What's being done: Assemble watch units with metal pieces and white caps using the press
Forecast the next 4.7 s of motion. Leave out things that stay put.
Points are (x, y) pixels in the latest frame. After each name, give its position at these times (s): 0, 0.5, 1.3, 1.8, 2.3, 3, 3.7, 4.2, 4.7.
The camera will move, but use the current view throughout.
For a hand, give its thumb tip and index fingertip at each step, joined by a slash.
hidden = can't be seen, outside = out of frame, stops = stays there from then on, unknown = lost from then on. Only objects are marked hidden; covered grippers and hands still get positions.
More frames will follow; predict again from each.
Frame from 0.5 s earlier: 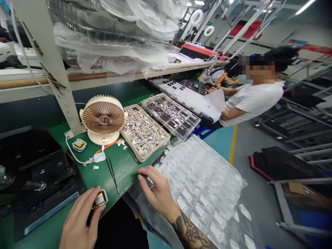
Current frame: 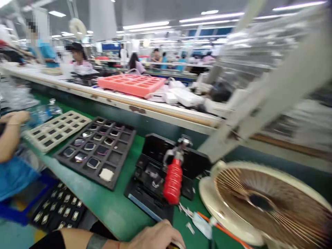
watch unit with yellow battery: (175, 246) outside outside outside outside outside hidden outside hidden

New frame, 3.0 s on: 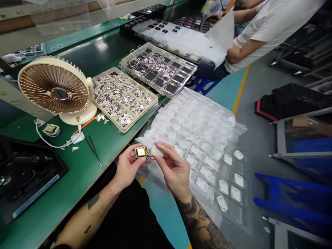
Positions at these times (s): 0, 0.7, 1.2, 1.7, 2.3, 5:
watch unit with yellow battery: (141, 151) (146, 156) (145, 156) (149, 148) (144, 153) (47, 189)
white cap: (157, 150) (161, 152) (155, 158) (161, 146) (144, 149) (46, 187)
left hand: (149, 154)/(143, 144) (151, 154)/(146, 147) (151, 157)/(146, 149) (150, 154)/(146, 140) (143, 151)/(145, 141) (52, 191)/(41, 185)
right hand: (156, 152)/(157, 143) (159, 155)/(161, 151) (155, 161)/(156, 156) (157, 153)/(159, 147) (150, 156)/(153, 140) unknown

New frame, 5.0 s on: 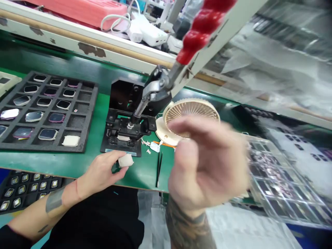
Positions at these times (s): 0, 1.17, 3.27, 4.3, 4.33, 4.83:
watch unit with yellow battery: hidden hidden (118, 161) (128, 166) (127, 167) hidden
white capped watch unit: (123, 138) (135, 155) (94, 124) stops
black tweezers: (159, 169) (159, 169) (190, 193) (153, 170) (153, 169) (173, 190)
left hand: (123, 165)/(127, 157) (122, 153)/(128, 142) (123, 159)/(124, 149) (130, 171)/(131, 158) (130, 171)/(131, 158) unknown
right hand: (180, 141)/(173, 121) (136, 164)/(135, 148) (185, 189)/(184, 178) (157, 169)/(147, 166) (158, 169)/(147, 166) (187, 201)/(166, 184)

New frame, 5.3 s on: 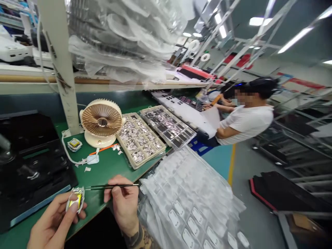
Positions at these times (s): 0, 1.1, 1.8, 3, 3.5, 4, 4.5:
watch unit with yellow battery: hidden (76, 194) (77, 197) (83, 203) (82, 203) (81, 198) (76, 198)
black tweezers: (112, 187) (195, 170) (107, 172) stops
small metal piece: hidden hidden hidden hidden (134, 140) (118, 159) (81, 194)
right hand: (113, 184)/(109, 182) (187, 167)/(182, 173) (123, 160)/(118, 157) (134, 146)/(129, 148) (135, 140)/(133, 141) (119, 159)/(119, 158) (83, 196)/(77, 190)

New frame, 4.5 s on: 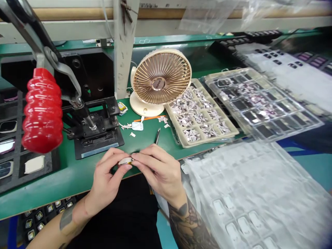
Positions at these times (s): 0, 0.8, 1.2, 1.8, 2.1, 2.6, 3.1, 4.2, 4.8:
watch unit with yellow battery: (126, 161) (120, 162) (118, 162) (93, 152) (92, 153) (103, 159) (105, 166) (82, 169) (72, 159)
white cap: hidden hidden (242, 207) (114, 156) (104, 156) (103, 156) (105, 164) (81, 166) (72, 158)
right hand: (133, 162)/(128, 156) (205, 185)/(201, 176) (244, 213)/(239, 198) (117, 163)/(110, 159) (111, 160)/(103, 152) (111, 161)/(107, 146) (111, 163)/(106, 161) unknown

